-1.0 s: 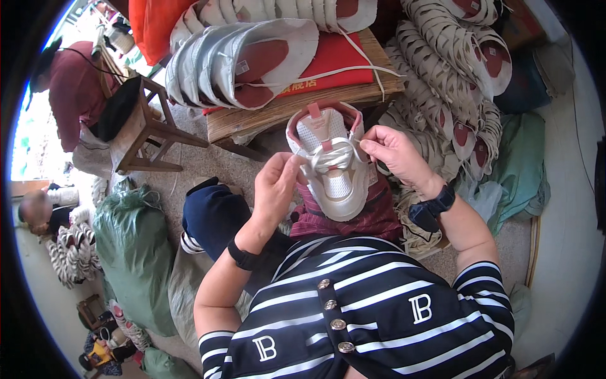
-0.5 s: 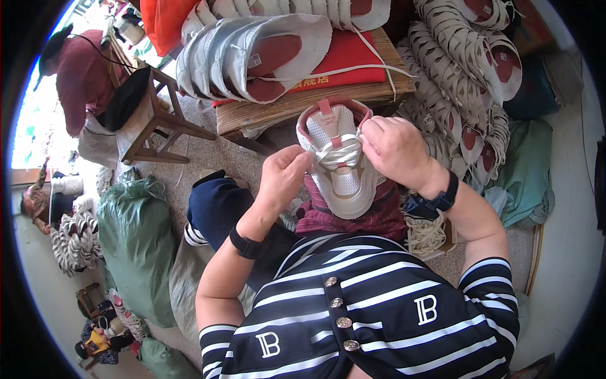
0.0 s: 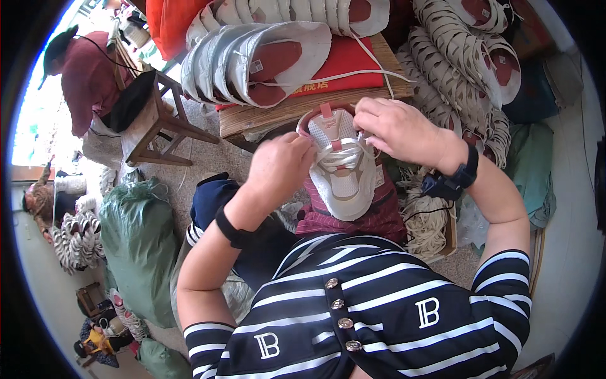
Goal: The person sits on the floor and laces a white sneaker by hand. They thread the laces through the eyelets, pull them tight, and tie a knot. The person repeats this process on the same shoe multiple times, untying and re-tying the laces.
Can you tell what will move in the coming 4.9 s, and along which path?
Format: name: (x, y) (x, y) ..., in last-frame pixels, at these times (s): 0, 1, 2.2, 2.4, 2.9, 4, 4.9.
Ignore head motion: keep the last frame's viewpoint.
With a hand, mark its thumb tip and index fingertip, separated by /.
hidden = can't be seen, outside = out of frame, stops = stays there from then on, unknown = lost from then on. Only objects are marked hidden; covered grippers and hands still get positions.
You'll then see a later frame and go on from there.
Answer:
left hand: (311, 152)/(305, 147) (330, 114)/(330, 104) (265, 130)/(279, 134) (289, 136)/(301, 142) (302, 143)/(308, 156) (305, 140)/(306, 130) (322, 150)/(313, 143)
right hand: (371, 139)/(367, 127) (347, 123)/(342, 126) (377, 128)/(375, 128) (373, 131)/(372, 130) (370, 129)/(363, 119) (369, 133)/(363, 129) (351, 142)/(363, 135)

